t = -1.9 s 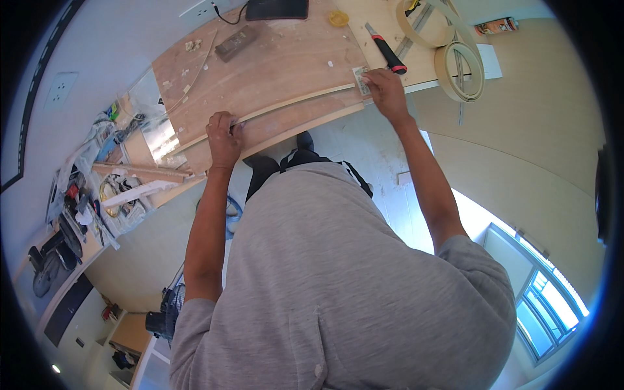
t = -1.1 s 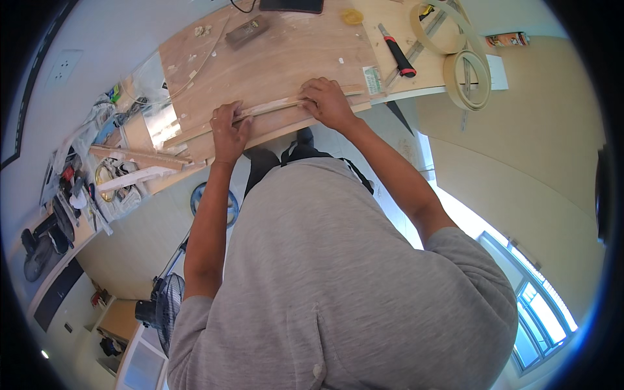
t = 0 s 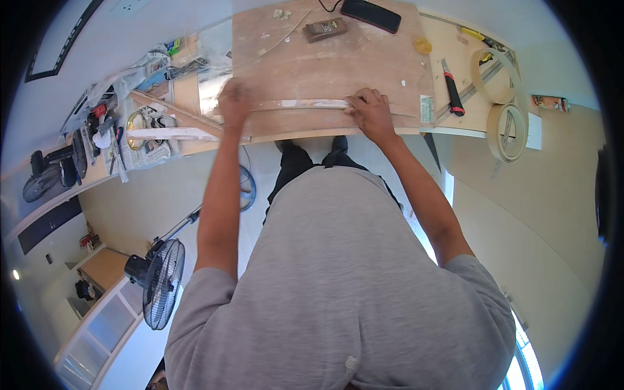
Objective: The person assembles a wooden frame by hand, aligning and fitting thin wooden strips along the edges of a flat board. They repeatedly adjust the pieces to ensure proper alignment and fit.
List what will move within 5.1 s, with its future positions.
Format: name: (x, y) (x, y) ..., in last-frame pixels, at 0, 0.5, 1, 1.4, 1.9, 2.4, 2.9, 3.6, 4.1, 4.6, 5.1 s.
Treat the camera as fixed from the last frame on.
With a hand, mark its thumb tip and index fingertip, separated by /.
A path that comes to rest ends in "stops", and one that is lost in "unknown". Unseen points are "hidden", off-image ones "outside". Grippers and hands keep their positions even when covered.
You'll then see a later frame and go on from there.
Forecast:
narrow wooden strip: (312, 103) (319, 95) (313, 98) (313, 102) (312, 101) (312, 99) (314, 99) (311, 101) (278, 93) (310, 70) (329, 113)
left hand: (249, 87)/(248, 83) (253, 100)/(257, 95) (279, 102)/(284, 96) (287, 104)/(286, 98) (278, 94)/(285, 89) (276, 95)/(275, 79) (260, 108)/(237, 91) (277, 109)/(278, 85) (219, 108)/(218, 96) (235, 123)/(238, 127) (244, 143)/(245, 149)
right hand: (351, 113)/(348, 101) (342, 104)/(337, 95) (324, 106)/(321, 98) (326, 106)/(321, 99) (326, 102)/(320, 95) (323, 104)/(317, 95) (321, 105)/(318, 95) (311, 110)/(312, 93) (354, 119)/(367, 108) (328, 99)/(331, 78) (455, 139)/(455, 129)

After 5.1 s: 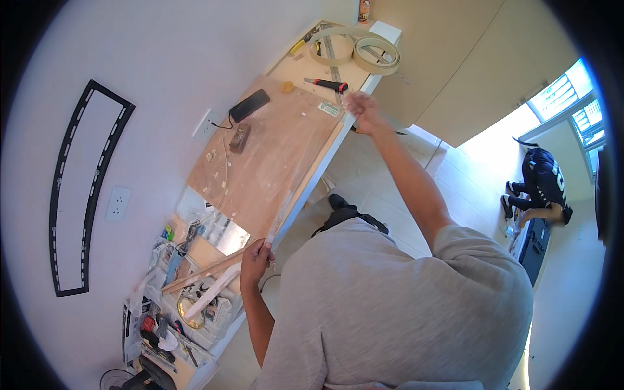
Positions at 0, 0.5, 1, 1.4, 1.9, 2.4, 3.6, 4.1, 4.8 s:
narrow wooden strip: (297, 182) (287, 169) (295, 172) stops
black smartphone: (250, 105) (250, 105) (250, 105) (250, 105) (250, 107) (197, 193) (174, 268) stops
brown sanding block: (240, 137) (240, 137) (240, 137) (240, 137) (233, 141) (193, 291) (177, 296) stops
small yellow scraper: (287, 87) (287, 87) (287, 81) (290, 64) stops
thin curved edge-banding offcut: (229, 171) (229, 171) (229, 171) (229, 171) (229, 171) (229, 171) (229, 171) (181, 234) (189, 241)
left hand: (268, 243)/(272, 247) (274, 208)/(266, 198) (272, 202)/(251, 195) (261, 177)/(236, 167) (231, 146)/(226, 145) (196, 286)/(195, 305) (225, 230)/(208, 222) (182, 261)/(179, 257) (221, 237)/(208, 232)
right hand: (355, 98)/(349, 95) (308, 103)/(312, 82) (289, 93)/(285, 72) (272, 94)/(265, 75) (262, 108)/(255, 101) (214, 189)/(216, 181) (240, 169)/(236, 149) (208, 217)/(198, 201) (210, 216)/(197, 205)

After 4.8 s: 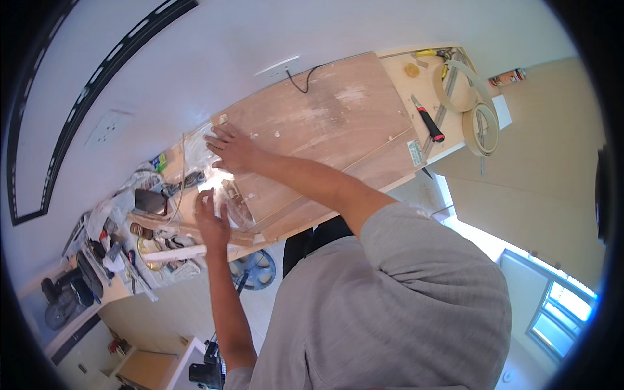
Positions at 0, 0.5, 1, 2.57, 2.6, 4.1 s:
narrow wooden strip: (348, 171) (348, 171) (336, 173) (240, 281) (239, 281) (252, 241)
left hand: (221, 205)/(209, 191) (272, 182)/(260, 168) (314, 199)/(312, 184) (275, 322)/(268, 318) (275, 322)/(269, 318) (267, 281)/(264, 275)
right hand: (218, 168)/(209, 145) (380, 89)/(387, 73) (366, 96)/(366, 76) (215, 180)/(204, 157) (221, 187)/(207, 166) (423, 176)/(445, 165)

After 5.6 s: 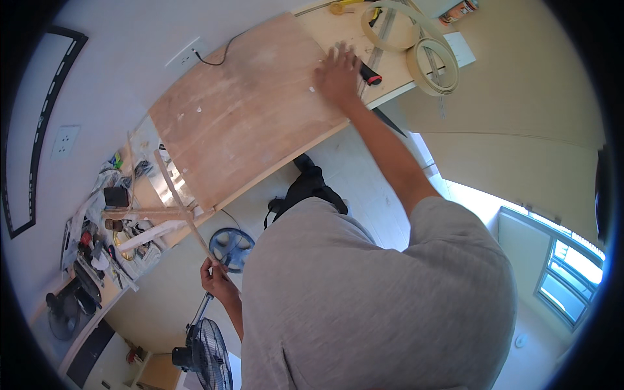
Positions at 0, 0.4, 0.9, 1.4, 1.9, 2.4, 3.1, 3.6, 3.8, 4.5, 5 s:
narrow wooden strip: (193, 226) (191, 243) (202, 245) (193, 201) (218, 181) (241, 158) (237, 143) (262, 144) (282, 146) (259, 141) (236, 110)
left hand: (215, 261)/(211, 257) (219, 276)/(214, 273) (225, 273)/(217, 269) (211, 248)/(204, 241) (225, 231)/(220, 226) (237, 200)/(233, 192) (224, 186)/(222, 176) (241, 169)/(245, 156) (246, 167)/(246, 149) (229, 163)/(225, 146) (172, 210)/(163, 217)
right hand: (312, 73)/(327, 50) (179, 151)/(174, 127) (224, 152)/(218, 148) (318, 119)/(325, 97) (303, 104)/(313, 83) (324, 121)/(321, 104) (341, 114)/(358, 98) (357, 113)/(358, 107) (359, 109)/(362, 102) (336, 105)/(334, 92) (299, 96)/(290, 81)

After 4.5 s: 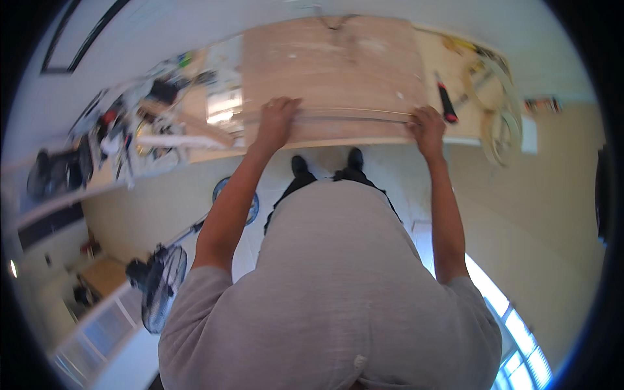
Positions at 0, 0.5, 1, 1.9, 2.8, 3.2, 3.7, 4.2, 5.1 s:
narrow wooden strip: (327, 114) (322, 77) stops
wide wooden strip with a white side: (177, 142) (175, 143) (170, 142) (339, 121) (348, 131) (351, 132) (353, 134) (360, 137) (349, 122)
left hand: (292, 117)/(298, 100) (211, 130)/(198, 132) (195, 137)/(188, 144) (310, 133)/(314, 105) (312, 145)/(323, 124) (312, 149)/(318, 123) (235, 155)/(221, 147) (222, 151)/(221, 148) (214, 144)/(214, 135)
right hand: (409, 122)/(414, 110) (384, 95)/(383, 79) (356, 116)/(352, 104) (446, 117)/(433, 106) (428, 134)/(432, 124) (418, 140)/(433, 128) (418, 143)/(429, 131) (427, 145)/(437, 136) (437, 136)/(446, 128)

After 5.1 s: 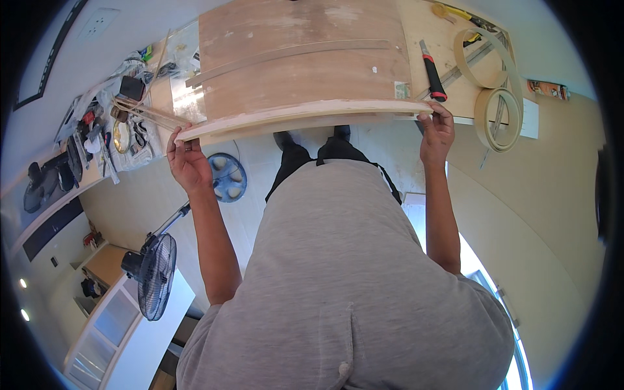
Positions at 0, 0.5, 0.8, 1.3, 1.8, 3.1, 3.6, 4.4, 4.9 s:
wide wooden strip with a white side: (304, 110) (307, 115) (309, 116) (308, 113) (308, 112) (315, 123) (309, 127) (302, 120) (301, 116)
left hand: (177, 141)/(177, 130) (202, 130)/(202, 129) (212, 127)/(210, 127) (211, 125)/(208, 126) (212, 126)/(209, 128) (203, 139)/(205, 140) (212, 142)/(212, 143) (216, 134)/(216, 138) (212, 130)/(213, 132)
right hand: (420, 115)/(432, 106) (412, 105)/(417, 104) (411, 106)/(414, 105) (412, 107)/(415, 104) (411, 107)/(413, 108) (410, 118)/(410, 118) (424, 126)/(423, 125) (413, 111)/(422, 101) (300, 127)/(292, 113)

